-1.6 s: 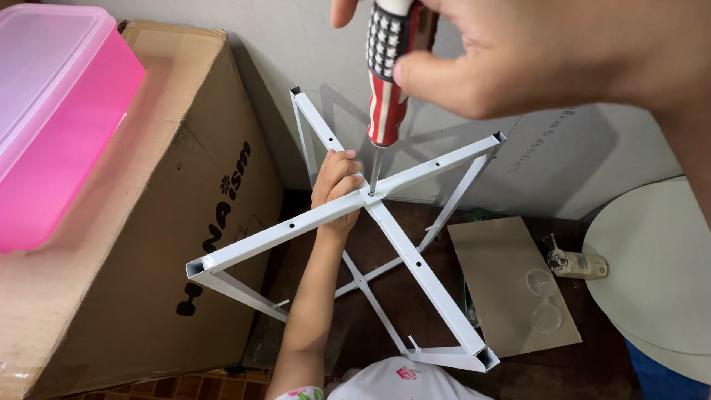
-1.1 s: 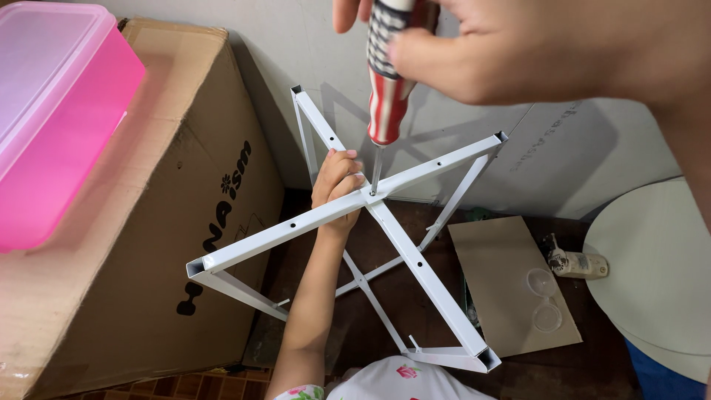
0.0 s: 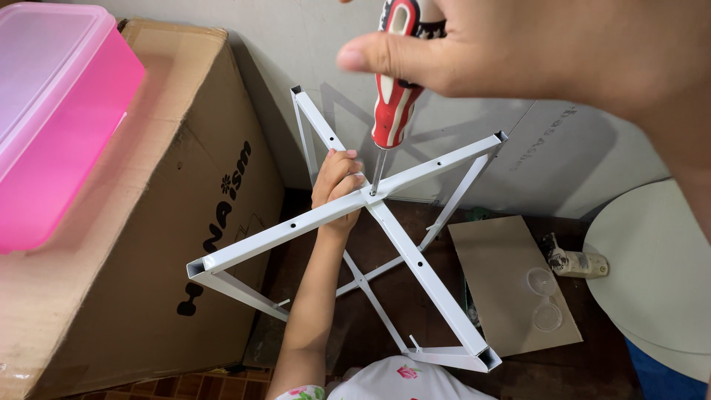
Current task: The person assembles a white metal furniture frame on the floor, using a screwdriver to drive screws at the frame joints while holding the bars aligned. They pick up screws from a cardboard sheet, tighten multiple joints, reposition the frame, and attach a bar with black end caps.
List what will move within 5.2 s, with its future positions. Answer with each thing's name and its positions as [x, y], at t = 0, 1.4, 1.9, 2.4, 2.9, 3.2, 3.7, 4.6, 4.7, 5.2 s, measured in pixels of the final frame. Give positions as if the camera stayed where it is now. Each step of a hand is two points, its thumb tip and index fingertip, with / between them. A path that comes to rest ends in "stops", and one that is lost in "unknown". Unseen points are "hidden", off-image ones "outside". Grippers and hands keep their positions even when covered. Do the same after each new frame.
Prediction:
left hand: [362, 176]/[356, 175] [363, 175]/[356, 175] [363, 174]/[357, 176] [363, 174]/[357, 175] [364, 175]/[357, 175] [364, 174]/[356, 174] [363, 173]/[357, 174] [364, 174]/[357, 175] [363, 174]/[356, 175] [379, 179]/[359, 178]
right hand: [375, 58]/[425, 53] [383, 49]/[376, 22] [401, 69]/[366, 32] [412, 45]/[373, 34] [403, 40]/[377, 21] [384, 61]/[363, 31] [381, 72]/[396, 39] [394, 62]/[428, 43] [407, 67]/[417, 98] [397, 60]/[427, 68]

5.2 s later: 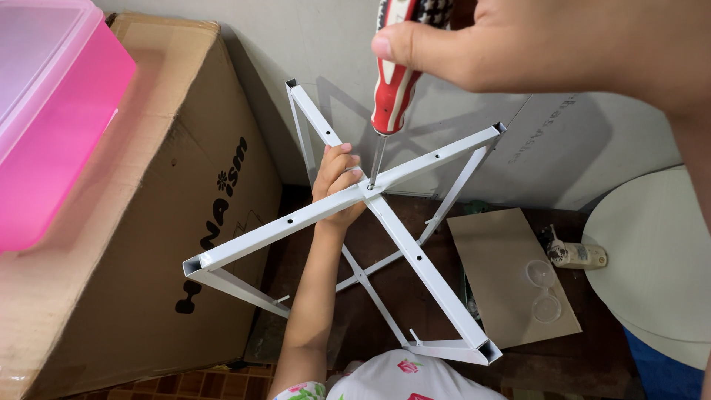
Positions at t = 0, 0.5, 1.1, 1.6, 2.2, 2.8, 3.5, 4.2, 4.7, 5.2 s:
screwdriver with stars-and-stripes handle: [394, 89] [446, 66] [617, 189] [533, 302] [518, 297] [498, 295] [493, 287] [503, 292] [517, 287] [536, 302]
white metal furniture frame: [367, 206] [369, 200] [364, 205] [364, 205] [364, 205] [364, 205] [364, 205] [364, 205] [364, 205] [383, 220]
left hand: [375, 172]/[355, 171] [388, 213]/[340, 178] [367, 257]/[358, 245] outside/[457, 397] [556, 347]/[567, 339] [545, 326]/[551, 318] [525, 291]/[531, 289] [559, 372]/[570, 368] [369, 316]/[366, 323] [395, 208]/[381, 206]
right hand: [392, 46]/[423, 54] [547, 11]/[538, 25] [706, 178]/[696, 175] [559, 313]/[542, 306] [520, 318]/[534, 316] [506, 323]/[508, 312] [506, 324]/[509, 304] [511, 321]/[515, 296] [511, 294]/[520, 268] [485, 221]/[492, 208]

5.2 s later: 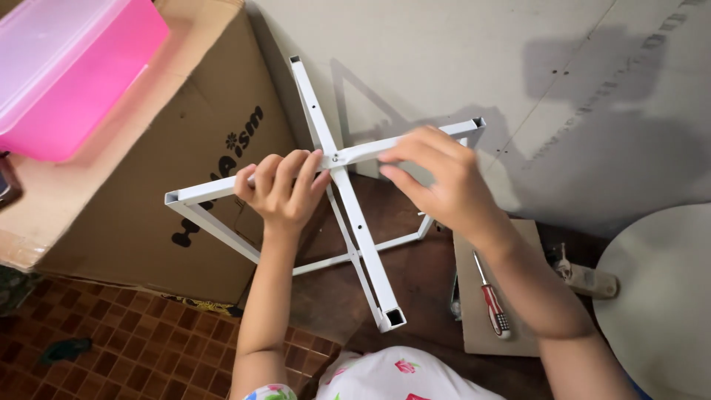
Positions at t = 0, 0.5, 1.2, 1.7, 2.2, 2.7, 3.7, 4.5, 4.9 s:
screwdriver with stars-and-stripes handle: [491, 299] [491, 299] [491, 299] [491, 299] [491, 299] [491, 299] [490, 290] [369, 254] [361, 246]
white metal furniture frame: [339, 180] [341, 179] [341, 171] [336, 173] [362, 191] [362, 191] [410, 207] [414, 212] [413, 213]
small silver screw: [334, 158] [326, 154] [429, 251] hidden hidden hidden hidden hidden hidden
left hand: [327, 155]/[313, 150] [324, 148]/[311, 146] [320, 139]/[310, 139] [328, 142]/[313, 142] [337, 196]/[302, 183] [354, 300]/[339, 279] [363, 259]/[370, 253] stops
right hand: [387, 169]/[391, 156] [327, 153]/[328, 144] [445, 254]/[450, 249] [486, 287]/[487, 279] [531, 281]/[532, 274] [515, 286]/[515, 281] [498, 307]/[513, 291] [399, 262]/[405, 252] [389, 250]/[396, 241]

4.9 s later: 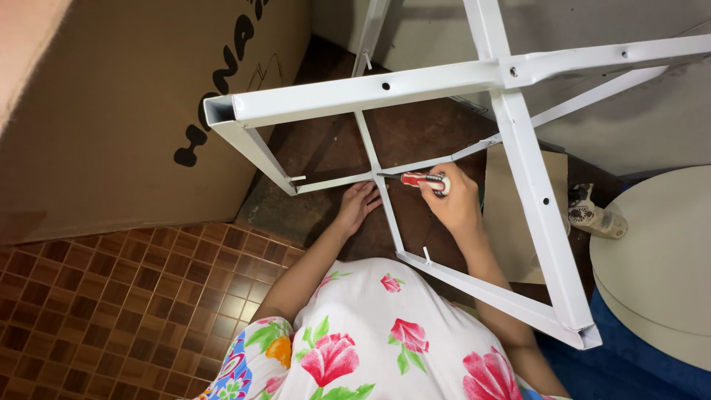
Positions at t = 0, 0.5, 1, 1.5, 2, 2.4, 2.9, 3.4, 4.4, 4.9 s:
screwdriver with stars-and-stripes handle: [417, 180] [392, 164] [395, 162] [397, 164] [408, 165] [409, 168] [399, 168] [407, 166] [408, 156] [414, 163]
white metal furniture frame: [455, 142] [455, 141] [461, 144] [447, 145] [449, 150] [464, 147] [451, 152] [462, 154] stops
right hand: [422, 182]/[433, 173] [385, 163]/[407, 157] [390, 167]/[402, 158] [390, 167]/[398, 160] [411, 175]/[420, 171] [427, 178]/[418, 168] [395, 172]/[403, 154] [405, 171]/[420, 155] [390, 162]/[399, 151] [409, 175]/[411, 159]

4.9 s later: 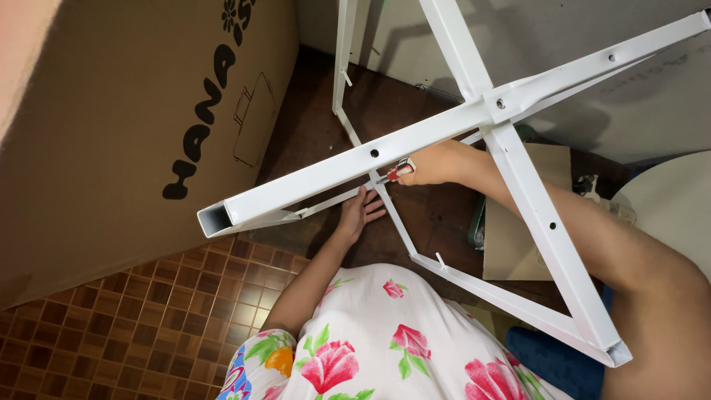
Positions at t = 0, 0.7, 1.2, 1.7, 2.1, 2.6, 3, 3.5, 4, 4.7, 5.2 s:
screwdriver with stars-and-stripes handle: [400, 171] [392, 179] [411, 169] [384, 180] [406, 180] [422, 170] [427, 170] [433, 169] [423, 172] [409, 176] [403, 176]
white metal furniture frame: [453, 158] [453, 159] [456, 160] [453, 162] [451, 155] [457, 160] [453, 164] [459, 168] [457, 173] [452, 168] [459, 172]
right hand: [399, 180]/[400, 163] [413, 189]/[404, 176] [412, 163]/[418, 169] [400, 179]/[400, 175] [410, 187]/[399, 170] [431, 172]/[434, 166] [385, 184]/[382, 172] [423, 161]/[424, 168] [415, 169]/[423, 171] [399, 168]/[409, 178] [391, 172]/[404, 169]

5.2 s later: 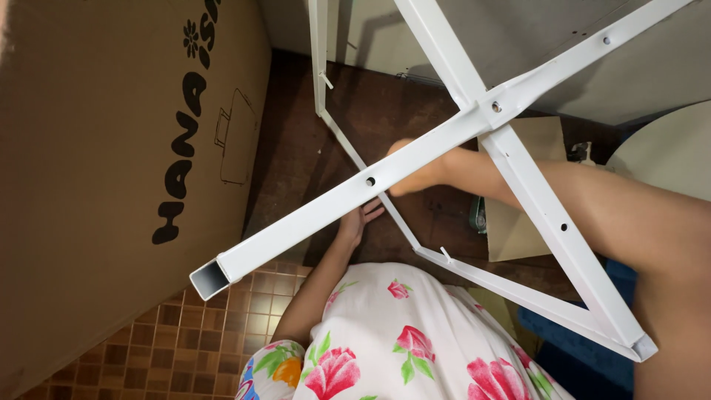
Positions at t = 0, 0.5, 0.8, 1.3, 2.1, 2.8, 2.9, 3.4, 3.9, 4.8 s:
screwdriver with stars-and-stripes handle: [396, 174] [390, 174] [388, 177] [389, 184] [386, 184] [399, 177] [399, 178] [405, 176] [397, 172] [394, 176]
white metal furniture frame: [450, 161] [442, 146] [438, 131] [432, 114] [443, 113] [450, 105] [449, 103] [436, 101] [441, 94] [441, 97]
right hand: [382, 171]/[395, 166] [380, 167]/[392, 172] [398, 182]/[408, 171] [401, 184]/[400, 171] [401, 184]/[406, 172] [407, 185]/[414, 161] [412, 187]/[409, 165] [401, 174]/[402, 159] [397, 174]/[397, 158] [398, 182]/[411, 163]

